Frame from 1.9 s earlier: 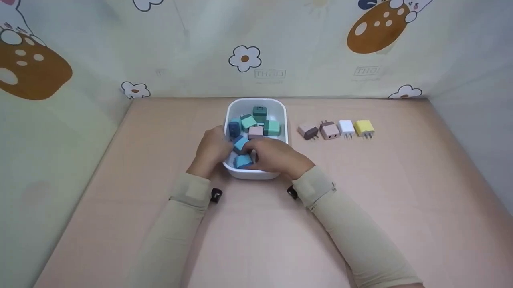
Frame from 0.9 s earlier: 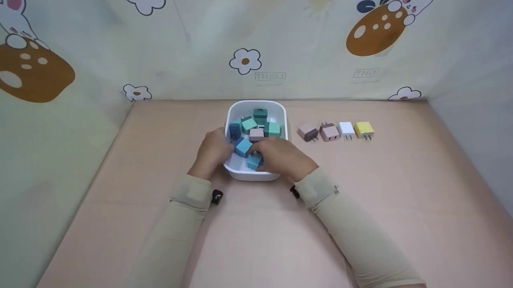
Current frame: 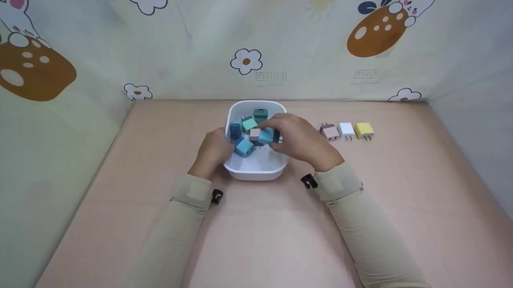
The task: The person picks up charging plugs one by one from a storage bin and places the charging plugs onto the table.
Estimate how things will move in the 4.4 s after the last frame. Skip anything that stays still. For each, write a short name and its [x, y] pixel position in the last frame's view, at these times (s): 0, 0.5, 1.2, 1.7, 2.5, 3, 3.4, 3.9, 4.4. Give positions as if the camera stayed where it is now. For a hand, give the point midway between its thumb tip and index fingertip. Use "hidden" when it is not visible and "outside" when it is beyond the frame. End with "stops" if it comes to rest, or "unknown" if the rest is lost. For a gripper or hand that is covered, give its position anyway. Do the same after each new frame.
two-tone blue charging plug: [269, 136] [302, 113] [367, 98] [379, 101] [390, 111] [387, 118] [386, 123] [384, 128] [383, 129]
right hand: [262, 140] [293, 119] [359, 98] [373, 100] [385, 111] unknown

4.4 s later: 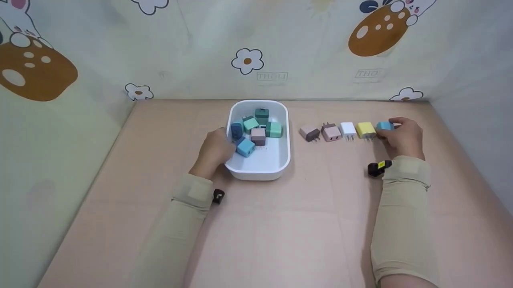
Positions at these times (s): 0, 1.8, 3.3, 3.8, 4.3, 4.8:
right hand: [381, 128] [390, 119] [375, 95] [355, 93] [328, 98] [299, 110]

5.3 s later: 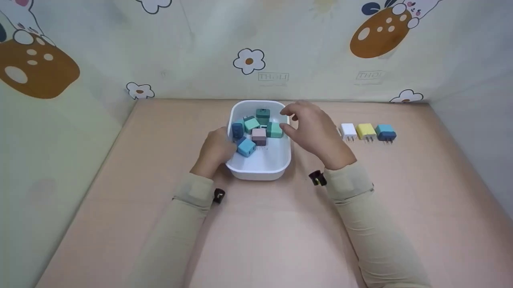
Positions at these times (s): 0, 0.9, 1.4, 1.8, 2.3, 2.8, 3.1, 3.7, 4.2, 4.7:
two-tone blue charging plug: [246, 147] [246, 147] [246, 147] [243, 150] [246, 153] [249, 156] [251, 157] [255, 157] [260, 149] [281, 131]
right hand: [278, 124] [257, 144] [246, 154] [243, 158] [241, 160] [243, 158] [243, 162] [248, 161] [253, 154] [272, 138]

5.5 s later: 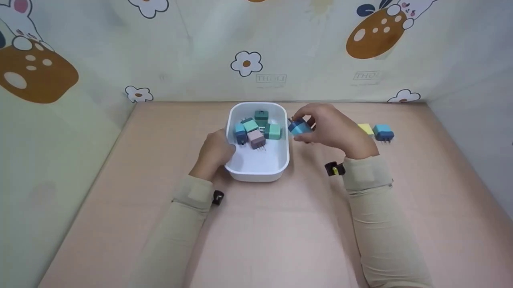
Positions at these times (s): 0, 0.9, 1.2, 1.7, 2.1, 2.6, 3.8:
two-tone blue charging plug: [300, 128] [308, 143] [308, 150] [310, 156] stops
right hand: [290, 134] [300, 149] [301, 156] [302, 161] [302, 160] [303, 157] [307, 154]

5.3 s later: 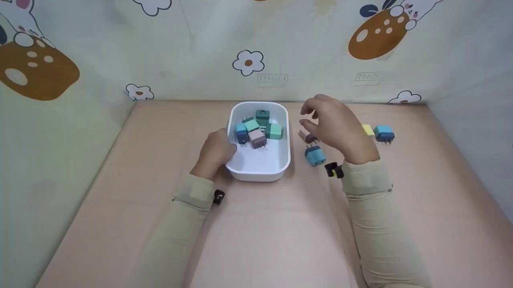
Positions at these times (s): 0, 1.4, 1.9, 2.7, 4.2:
two-tone green charging plug: [274, 131] hidden hidden [267, 126] [310, 137]
right hand: [298, 123] [265, 135] [264, 136] [263, 130] [302, 140]

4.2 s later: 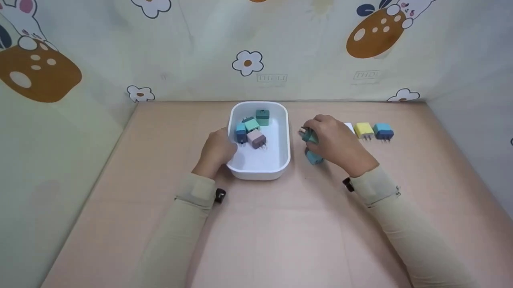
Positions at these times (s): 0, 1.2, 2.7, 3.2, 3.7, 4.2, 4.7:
two-tone green charging plug: [309, 135] [344, 143] [341, 150] stops
right hand: [302, 139] [338, 147] [334, 153] stops

